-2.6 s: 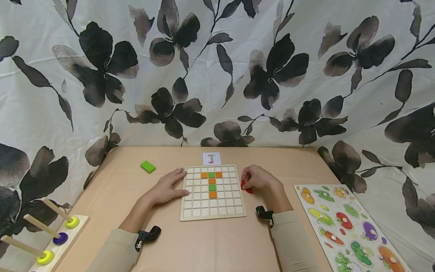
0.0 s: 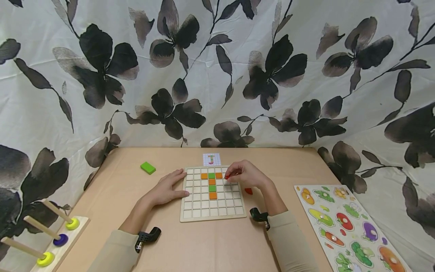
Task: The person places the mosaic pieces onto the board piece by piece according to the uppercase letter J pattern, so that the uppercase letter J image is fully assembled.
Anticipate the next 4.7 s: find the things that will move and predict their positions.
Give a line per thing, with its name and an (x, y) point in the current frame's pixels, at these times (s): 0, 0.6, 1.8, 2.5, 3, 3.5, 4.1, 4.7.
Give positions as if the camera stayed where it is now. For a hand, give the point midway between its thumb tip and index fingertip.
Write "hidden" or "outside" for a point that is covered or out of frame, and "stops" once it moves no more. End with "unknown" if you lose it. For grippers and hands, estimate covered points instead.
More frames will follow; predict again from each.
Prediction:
red quarter-circle mosaic piece: (228, 176) (228, 177) (218, 194) (213, 202) stops
right hand: (225, 180) (226, 180) (217, 195) (212, 202) (212, 204) (212, 204) (212, 204) (216, 186)

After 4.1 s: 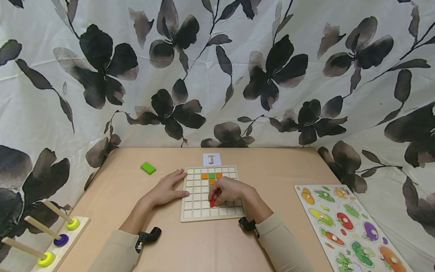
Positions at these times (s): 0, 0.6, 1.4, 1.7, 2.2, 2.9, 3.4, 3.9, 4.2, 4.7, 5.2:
red quarter-circle mosaic piece: (249, 192) (249, 192) (249, 192) (249, 192) (248, 190) (248, 190) (248, 191) (244, 184) (240, 181) (229, 182) (222, 181)
right hand: (211, 205) (216, 187) (240, 182) (244, 188) (246, 192) (246, 193) (245, 194) (242, 186) (237, 182) (226, 181) (219, 179)

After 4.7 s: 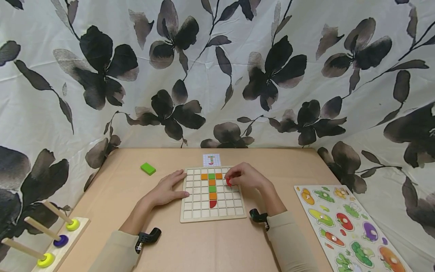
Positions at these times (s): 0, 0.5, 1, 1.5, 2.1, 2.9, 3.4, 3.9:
red quarter-circle mosaic piece: (229, 182) (222, 181) (213, 187) (208, 194) (206, 200) (206, 204) stops
right hand: (226, 181) (219, 179) (210, 186) (205, 192) (202, 199) (201, 203) (200, 207) (201, 208)

